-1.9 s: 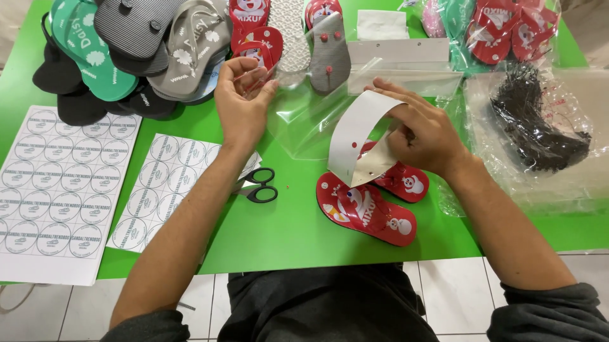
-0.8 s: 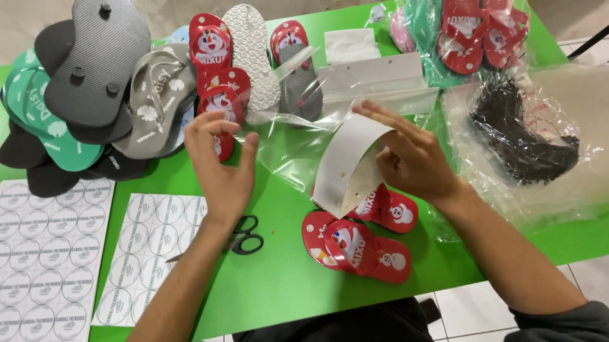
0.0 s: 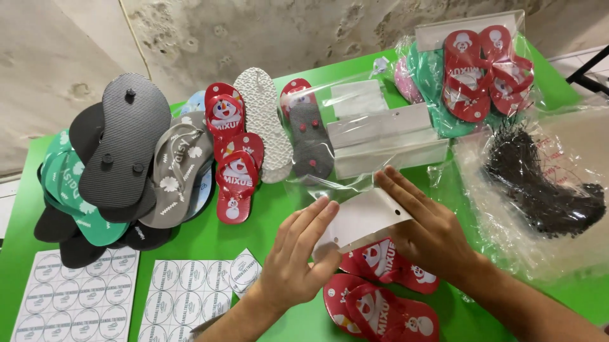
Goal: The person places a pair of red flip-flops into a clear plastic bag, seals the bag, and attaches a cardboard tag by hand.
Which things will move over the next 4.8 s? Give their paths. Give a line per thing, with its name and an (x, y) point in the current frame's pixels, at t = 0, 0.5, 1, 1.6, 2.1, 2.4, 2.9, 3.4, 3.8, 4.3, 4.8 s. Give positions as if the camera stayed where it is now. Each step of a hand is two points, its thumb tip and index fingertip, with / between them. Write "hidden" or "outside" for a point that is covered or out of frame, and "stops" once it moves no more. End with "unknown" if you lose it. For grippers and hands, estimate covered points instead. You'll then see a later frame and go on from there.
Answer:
clear plastic bag with white header: (350, 166) (347, 166) (335, 171) (338, 168) (342, 166) (340, 166) (334, 167) (337, 166) (328, 153) (311, 152) (292, 166)
left hand: (326, 241)/(328, 248) (327, 229)/(315, 241) (320, 228)/(318, 219) (326, 228)/(318, 234) (317, 226)/(316, 240) (316, 227)/(318, 237) (309, 222)/(311, 226) (311, 221)/(305, 234) (294, 210)/(290, 228) (297, 234)/(318, 212) (311, 211)/(324, 189)
right hand: (397, 214)/(391, 218) (389, 217)/(394, 221) (392, 215)/(380, 206) (384, 220)/(385, 215) (380, 228)/(377, 209) (379, 228)/(378, 211) (377, 229)/(379, 210) (382, 221)/(378, 201) (389, 239)/(397, 220) (366, 294)/(384, 282) (363, 292)/(381, 280)

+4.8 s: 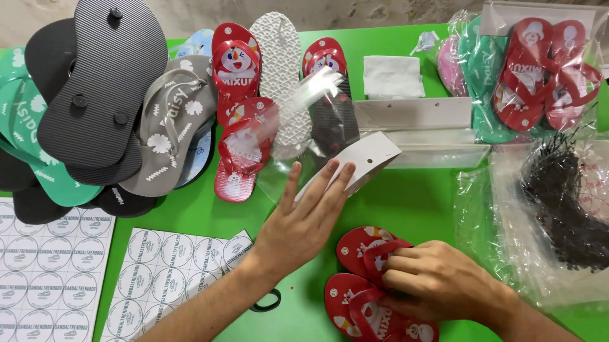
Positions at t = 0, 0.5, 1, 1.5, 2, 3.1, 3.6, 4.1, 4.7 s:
clear plastic bag with white header: (319, 147) (320, 149) (324, 164) (320, 180) (311, 193) (310, 198) (318, 205) (323, 210) (327, 212)
pair of red flip-flops: (383, 287) (383, 281) (396, 244) (399, 236) (389, 241) (381, 239) (378, 242) (378, 240) (381, 236)
left hand: (335, 205)/(351, 181) (339, 209)/(355, 186) (349, 221)/(368, 196) (352, 243)/(381, 214) (348, 261)/(389, 225) (325, 301)/(363, 195) (349, 304)/(371, 200) (363, 304)/(377, 204) (362, 304)/(377, 202)
right hand: (374, 299)/(396, 288) (384, 280)/(394, 277) (402, 245)/(414, 239) (396, 235)/(409, 234) (386, 238)/(391, 236) (381, 248)/(389, 230) (378, 242)/(385, 240) (381, 237)/(389, 242) (396, 234)/(406, 227)

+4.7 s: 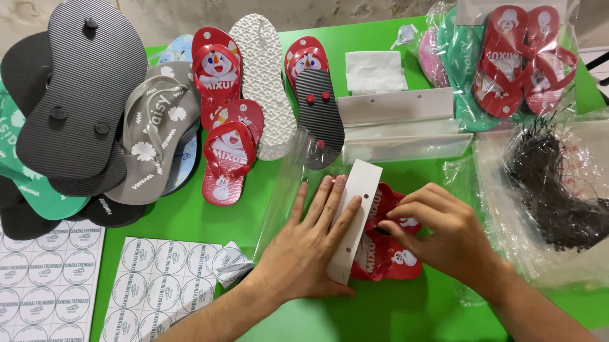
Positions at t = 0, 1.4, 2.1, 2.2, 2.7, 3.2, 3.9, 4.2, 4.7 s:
clear plastic bag with white header: (314, 209) (314, 208) (314, 209) (314, 209) (317, 209) (308, 214) (303, 208) (304, 208) (302, 212)
pair of red flip-flops: (369, 230) (368, 230) (365, 227) (365, 227) (364, 227) (354, 227) stops
left hand: (354, 298)/(361, 196) (353, 297)/(359, 197) (360, 291)/(359, 195) (360, 291)/(360, 195) (364, 289)/(364, 197) (371, 293)/(379, 206) (349, 286)/(374, 210) (347, 282)/(372, 209) (360, 281)/(373, 212)
right hand: (382, 226)/(391, 219) (385, 228)/(392, 206) (368, 229)/(373, 228) (369, 228)/(374, 229) (370, 225)/(374, 229) (365, 223)/(379, 233) (390, 208)/(393, 188) (391, 208)/(390, 189) (393, 203)/(390, 187)

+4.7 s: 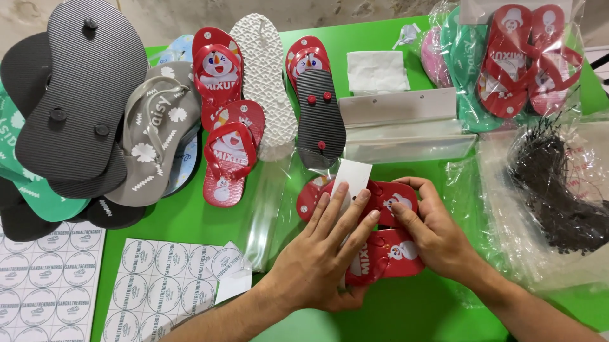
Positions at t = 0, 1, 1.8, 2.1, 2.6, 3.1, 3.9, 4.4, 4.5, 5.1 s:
clear plastic bag with white header: (304, 214) (312, 197) (322, 185) (328, 175) (339, 168) (323, 171) (320, 171) (320, 171) (321, 169) (319, 165)
pair of red flip-flops: (360, 230) (367, 219) (367, 209) (372, 200) (377, 193) (357, 197) (353, 197) (352, 192) (353, 192) (354, 187)
left hand: (363, 283)/(377, 214) (376, 247)/(383, 223) (362, 278)/(393, 245) (376, 321)/(360, 320) (370, 286)/(378, 254) (328, 219)/(325, 197) (336, 221)/(336, 199) (342, 220)/(341, 200) stops
right hand: (397, 204)/(394, 188) (412, 201)/(414, 178) (412, 198)/(415, 176) (420, 190)/(426, 170) (429, 184)/(433, 163) (399, 206)/(403, 173) (375, 234)/(379, 195) (378, 225)/(385, 184) (379, 224)/(389, 184) (381, 220)/(392, 177)

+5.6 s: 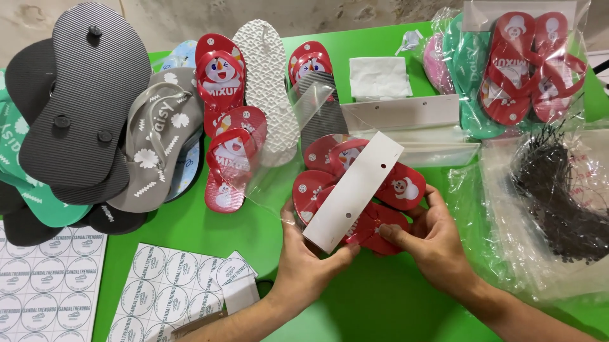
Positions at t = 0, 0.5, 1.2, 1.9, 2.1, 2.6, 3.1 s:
clear plastic bag with white header: (322, 173) (324, 169) (325, 174) (338, 171) (345, 173) (356, 159) (354, 166)
pair of red flip-flops: (357, 195) (359, 198) (357, 198) (357, 217) (359, 220) (352, 196) (348, 206)
left hand: (355, 242)/(309, 192) (355, 243)/(325, 199) (340, 225)/(349, 219) (319, 227)/(324, 226) (323, 226)/(332, 221) (329, 220)/(292, 178) (311, 206)/(294, 182)
right hand: (384, 229)/(399, 185) (378, 232)/(387, 203) (378, 230)/(385, 192) (443, 213)/(422, 174) (417, 228)/(420, 159) (406, 219)/(405, 182) (417, 212)/(414, 180)

